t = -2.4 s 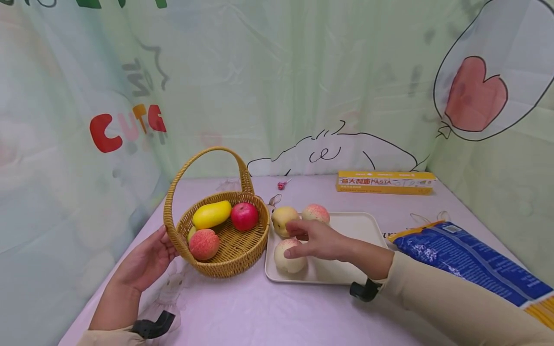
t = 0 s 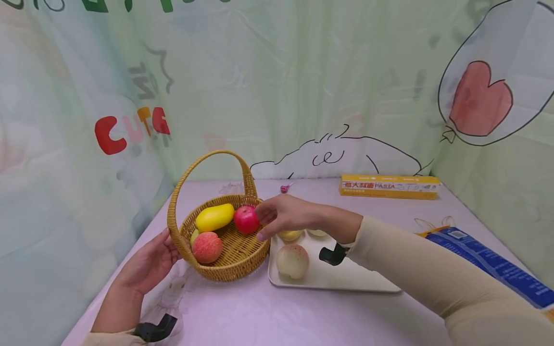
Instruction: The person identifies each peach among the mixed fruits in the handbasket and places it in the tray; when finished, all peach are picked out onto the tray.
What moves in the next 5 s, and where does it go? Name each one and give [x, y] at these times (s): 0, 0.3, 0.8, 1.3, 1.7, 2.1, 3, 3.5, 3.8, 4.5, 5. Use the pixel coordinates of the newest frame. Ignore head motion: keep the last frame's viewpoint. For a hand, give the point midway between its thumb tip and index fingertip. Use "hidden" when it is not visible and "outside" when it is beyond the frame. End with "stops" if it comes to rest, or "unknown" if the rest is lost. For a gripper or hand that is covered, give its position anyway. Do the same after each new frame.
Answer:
red-pink peach: [207, 248] [207, 248] [207, 248] [207, 248] [207, 248] [207, 246] [206, 246] [203, 245] [203, 241] [209, 231] [218, 226]
right hand: [268, 225] [253, 226] [240, 219] [227, 218] [221, 228] [218, 235] [219, 248] [216, 249] [216, 246] [221, 235] [230, 227]

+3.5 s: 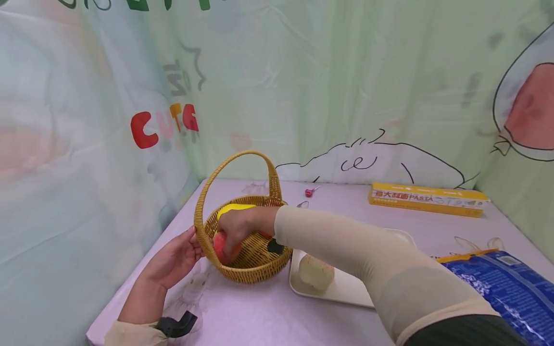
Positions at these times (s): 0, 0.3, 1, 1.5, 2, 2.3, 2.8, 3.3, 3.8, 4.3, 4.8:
red-pink peach: [226, 246] [226, 243] [233, 233] [242, 229] [253, 222] [262, 220] [279, 220] [294, 219] [316, 221] [337, 233] [351, 253]
right hand: [238, 251] [239, 248] [244, 237] [253, 231] [264, 225] [274, 223] [289, 221] [305, 221] [328, 224] [347, 235] [359, 255]

